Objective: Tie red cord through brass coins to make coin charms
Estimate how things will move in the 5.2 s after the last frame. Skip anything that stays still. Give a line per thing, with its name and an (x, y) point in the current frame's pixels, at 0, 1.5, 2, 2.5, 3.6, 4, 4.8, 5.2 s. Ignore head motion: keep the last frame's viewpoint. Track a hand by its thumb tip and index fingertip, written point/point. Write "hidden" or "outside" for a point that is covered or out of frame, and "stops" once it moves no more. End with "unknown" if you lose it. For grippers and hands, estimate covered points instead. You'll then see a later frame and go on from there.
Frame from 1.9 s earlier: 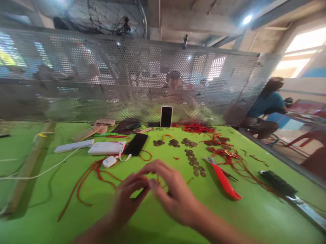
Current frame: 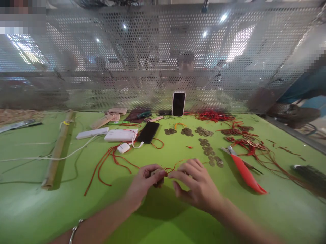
brass coin charm with red cord: (161, 176) hidden hidden hidden (160, 176) (161, 177) (157, 170) (156, 171)

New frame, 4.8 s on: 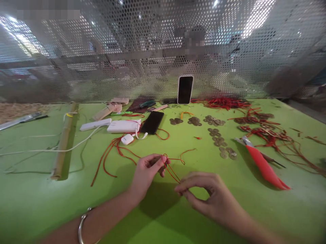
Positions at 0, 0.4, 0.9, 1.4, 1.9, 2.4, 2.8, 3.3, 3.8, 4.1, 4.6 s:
brass coin charm with red cord: (162, 163) (162, 164) (162, 165) (167, 169) (172, 177) (172, 180) stops
left hand: (168, 158)/(168, 162) (165, 156)/(167, 160) (165, 157)/(168, 161) (174, 167)/(174, 170) (179, 176)/(178, 181) (181, 180)/(178, 186) (181, 180)/(178, 186) (182, 181)/(177, 186) (183, 180)/(178, 186) (182, 179)/(178, 185) (183, 182)/(176, 187)
right hand: (185, 191)/(174, 193) (189, 190)/(179, 192) (188, 192)/(176, 192) (193, 171)/(184, 165) (191, 173)/(181, 169) (184, 179)/(181, 178) (184, 178)/(181, 179) (184, 176)/(180, 179) (185, 177)/(178, 175) (185, 176)/(181, 177) (188, 172)/(183, 173)

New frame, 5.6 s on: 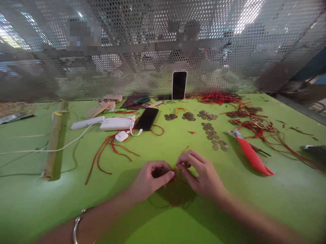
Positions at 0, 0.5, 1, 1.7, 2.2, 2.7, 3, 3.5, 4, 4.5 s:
left hand: (176, 174)/(171, 179) (175, 173)/(171, 178) (176, 175)/(171, 180) (176, 175)/(171, 180) (176, 173)/(171, 179) (176, 175)/(171, 178) (176, 174)/(171, 179) (177, 176)/(171, 181) (175, 173)/(169, 178) (177, 181)/(174, 185)
right hand: (183, 166)/(178, 167) (180, 171)/(176, 170) (182, 165)/(178, 165) (181, 167)/(177, 167) (180, 169)/(174, 167) (183, 162)/(179, 161) (181, 166)/(175, 162) (182, 164)/(178, 164) (180, 168)/(176, 168) (184, 160)/(180, 157)

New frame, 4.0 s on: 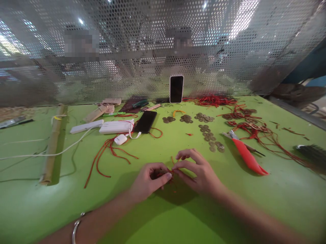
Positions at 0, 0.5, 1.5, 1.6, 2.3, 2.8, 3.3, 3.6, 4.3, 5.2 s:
brass coin charm with red cord: (165, 174) (165, 180) (165, 181) (165, 180) (166, 178) (166, 173) (162, 169) (163, 170) (166, 174) (165, 173)
left hand: (173, 175)/(168, 180) (175, 182)/(172, 186) (176, 184)/(173, 189) (175, 182)/(173, 186) (175, 179)/(175, 183) (172, 171)/(169, 175) (167, 164)/(166, 168) (169, 167)/(168, 171) (173, 174)/(172, 179) (172, 172)/(171, 177)
right hand: (178, 170)/(174, 170) (182, 162)/(178, 158) (181, 162)/(178, 161) (179, 167)/(174, 161) (176, 171)/(174, 171) (175, 176)/(174, 173) (175, 176)/(174, 181) (175, 175)/(175, 178) (176, 165)/(175, 169) (176, 172)/(174, 174)

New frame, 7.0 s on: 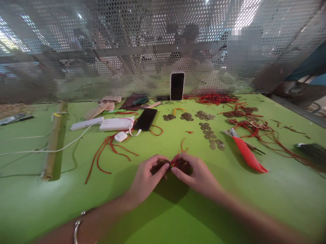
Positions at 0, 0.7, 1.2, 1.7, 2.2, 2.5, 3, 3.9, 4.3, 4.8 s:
brass coin charm with red cord: (167, 166) (169, 164) (169, 165) (170, 166) (168, 166) (168, 166) (169, 166) (168, 168) (170, 174) (168, 166)
left hand: (170, 165)/(171, 165) (170, 166)/(171, 163) (170, 166)/(170, 164) (169, 168)/(169, 166) (171, 169)/(169, 167) (171, 168)/(172, 165) (170, 165)/(171, 167) (167, 165)/(171, 166) (176, 174)/(175, 173) (171, 168)/(172, 168)
right hand: (173, 168)/(173, 167) (176, 165)/(175, 166) (175, 165)/(174, 165) (175, 167)/(174, 168) (174, 169)/(173, 169) (174, 168)/(173, 167) (173, 170)/(173, 169) (179, 172)/(173, 173) (179, 172)/(175, 175) (178, 169)/(180, 173)

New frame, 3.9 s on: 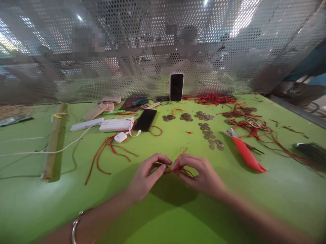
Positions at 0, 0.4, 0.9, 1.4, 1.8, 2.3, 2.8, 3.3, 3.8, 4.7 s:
brass coin charm with red cord: (168, 169) (169, 174) (168, 166) (168, 166) (166, 166) (165, 167) (166, 170) (170, 174) stops
left hand: (167, 165)/(171, 167) (175, 175)/(174, 174) (171, 168)/(171, 169) (171, 169)/(170, 166) (169, 166)/(168, 167) (171, 168)/(170, 170) (167, 165)/(167, 168) (172, 171)/(175, 175) (174, 175)/(176, 176) (174, 175)/(173, 181)
right hand: (179, 172)/(173, 173) (178, 172)/(174, 175) (177, 169)/(180, 173) (173, 169)/(174, 173) (172, 169)/(172, 171) (171, 170)/(172, 173) (172, 171)/(173, 173) (175, 168)/(176, 169) (174, 170)/(174, 168) (174, 168)/(168, 165)

